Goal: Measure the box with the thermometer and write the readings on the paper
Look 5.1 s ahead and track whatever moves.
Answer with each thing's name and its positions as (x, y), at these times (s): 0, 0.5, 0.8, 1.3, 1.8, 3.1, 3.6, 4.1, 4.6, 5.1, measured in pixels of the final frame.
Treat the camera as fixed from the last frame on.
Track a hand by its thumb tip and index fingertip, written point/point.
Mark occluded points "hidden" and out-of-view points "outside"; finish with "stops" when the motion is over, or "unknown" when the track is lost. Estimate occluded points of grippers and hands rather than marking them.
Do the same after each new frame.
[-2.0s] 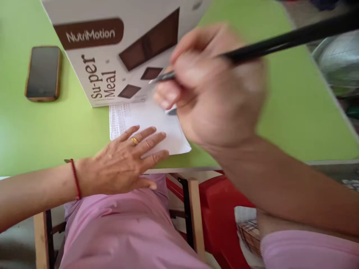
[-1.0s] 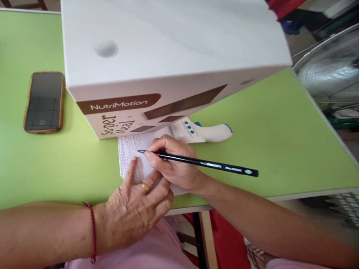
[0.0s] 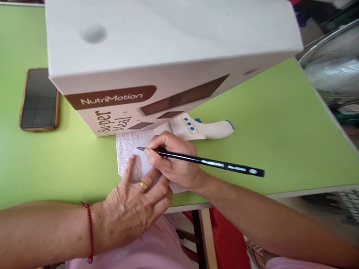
white NutriMotion Super Meal box: (163, 61) (163, 61) (163, 61) (163, 61) (163, 61) (163, 61) (163, 61) (143, 73) (131, 81) (132, 82)
black pen: (201, 161) (201, 160) (203, 161) (204, 162) (205, 162) (202, 160) (183, 151) (167, 143) (166, 146) (199, 167)
left hand: (156, 202)/(169, 189) (155, 202)/(169, 188) (156, 203)/(169, 189) (155, 202)/(170, 189) (155, 202)/(170, 189) (154, 202)/(169, 188) (157, 213)/(163, 187) unknown
right hand: (144, 149)/(151, 156) (144, 150)/(151, 157) (146, 149)/(153, 155) (148, 149)/(154, 157) (150, 148)/(157, 155) (147, 149)/(154, 155) (144, 147)/(151, 151) (140, 146)/(145, 148) (140, 146)/(145, 149) (165, 154)/(160, 159)

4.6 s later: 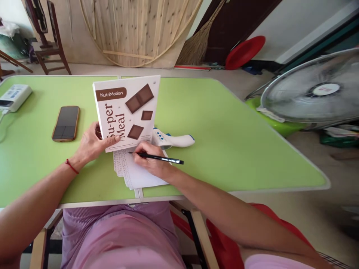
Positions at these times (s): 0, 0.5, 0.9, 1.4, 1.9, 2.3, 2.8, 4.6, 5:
white NutriMotion Super Meal box: (126, 112) (127, 112) (128, 117) (131, 122) (132, 122) (132, 121) (132, 121) hidden (123, 105)
black pen: (157, 158) (180, 171) (166, 173) (166, 174) (166, 174) (166, 174) (166, 174) (166, 174) (165, 169)
white and blue infrared thermometer: (172, 140) (172, 140) (172, 140) (175, 137) (153, 163) (153, 161) (152, 162) (175, 143) (172, 140)
left hand: (121, 138)/(107, 127) (122, 137)/(112, 127) (125, 141)/(116, 131) (125, 144)/(116, 131) (126, 147)/(118, 133) stops
right hand: (134, 154)/(138, 157) (149, 157)/(146, 160) (167, 153)/(156, 152) (175, 147)/(169, 131) (143, 174)/(142, 175) (142, 174)/(142, 174) (142, 175)/(143, 177) (179, 147)/(168, 135) (160, 163)/(156, 156)

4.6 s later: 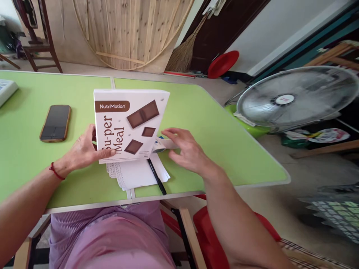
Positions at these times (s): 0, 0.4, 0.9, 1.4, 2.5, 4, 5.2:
white NutriMotion Super Meal box: hidden (115, 106) (125, 114) stops
black pen: (156, 176) (156, 169) (166, 169) (169, 156) (151, 156) (152, 156) (155, 155)
right hand: (168, 148)/(158, 137) (151, 164)/(147, 157) (159, 174)/(149, 159) (142, 156)/(134, 161) (128, 156)/(131, 159) (130, 154)/(134, 158) (133, 154)/(137, 158)

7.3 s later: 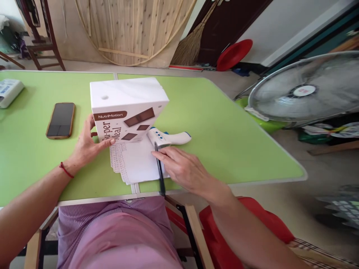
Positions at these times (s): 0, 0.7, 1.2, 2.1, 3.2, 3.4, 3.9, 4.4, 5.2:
white NutriMotion Super Meal box: (127, 110) (131, 126) (128, 125) (131, 118) (130, 120) (129, 120) (127, 125) (129, 119) (124, 109)
black pen: (159, 169) (166, 167) (164, 168) (164, 168) (164, 168) (164, 168) (164, 168) (164, 168) (159, 160)
white and blue infrared thermometer: (168, 137) (168, 137) (166, 140) (150, 162) (149, 163) (149, 163) (184, 161) (168, 142) (169, 139)
left hand: (115, 138)/(102, 117) (120, 145)/(106, 133) (119, 139)/(111, 131) (121, 138)/(114, 131) (120, 139)/(114, 132) (120, 140)/(113, 131) (119, 140)/(112, 131) (120, 140)/(113, 130) (113, 137)/(104, 121)
right hand: (168, 158)/(152, 154) (156, 163)/(151, 160) (171, 146)/(161, 133) (138, 175)/(138, 178) (137, 176)/(137, 176) (136, 176)/(135, 178) (169, 173)/(168, 172) (171, 148)/(157, 134) (156, 159)/(147, 150)

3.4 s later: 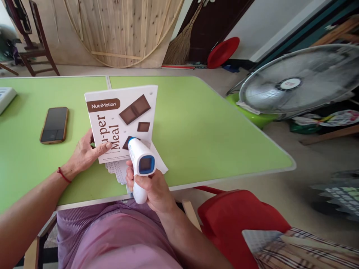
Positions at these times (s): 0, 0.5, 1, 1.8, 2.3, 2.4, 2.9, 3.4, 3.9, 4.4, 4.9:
white NutriMotion Super Meal box: (122, 123) (120, 127) (122, 121) (116, 113) (116, 109) stops
black pen: (154, 167) (154, 167) (154, 167) (150, 160) (150, 168) (153, 173) (147, 149) (145, 152) stops
white and blue infrared thermometer: (141, 163) (174, 160) (161, 142) (161, 138) stops
left hand: (113, 142)/(107, 134) (112, 142)/(106, 133) (113, 142)/(107, 133) (107, 140)/(98, 125) (125, 172)/(122, 161) (128, 180)/(125, 166) (128, 183)/(121, 168) (128, 182)/(115, 168) stops
right hand: (130, 176)/(130, 179) (161, 172)/(162, 171) (166, 147)/(151, 135) (151, 159)/(141, 150) (160, 172)/(151, 149) (152, 179)/(150, 162) (127, 152)/(125, 150) (125, 153)/(124, 154) stops

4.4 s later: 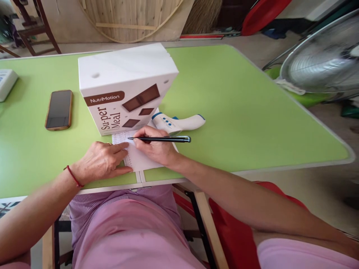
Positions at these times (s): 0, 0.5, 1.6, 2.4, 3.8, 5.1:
white NutriMotion Super Meal box: (125, 88) (125, 88) (125, 88) (125, 88) (125, 88) (122, 106)
black pen: (159, 139) (159, 139) (163, 137) (163, 137) (177, 150) (148, 147)
white and blue infrared thermometer: (177, 123) (177, 123) (177, 123) (177, 123) (177, 123) (206, 122)
left hand: (136, 170)/(123, 156) (136, 169)/(123, 156) (135, 168)/(122, 155) (134, 168)/(122, 155) (105, 130)/(83, 119) (114, 125)/(104, 116)
right hand: (133, 140)/(134, 140) (134, 141)/(134, 141) (137, 138)/(137, 140) (137, 137)/(138, 140) (168, 133)/(155, 133) (179, 156)/(176, 138)

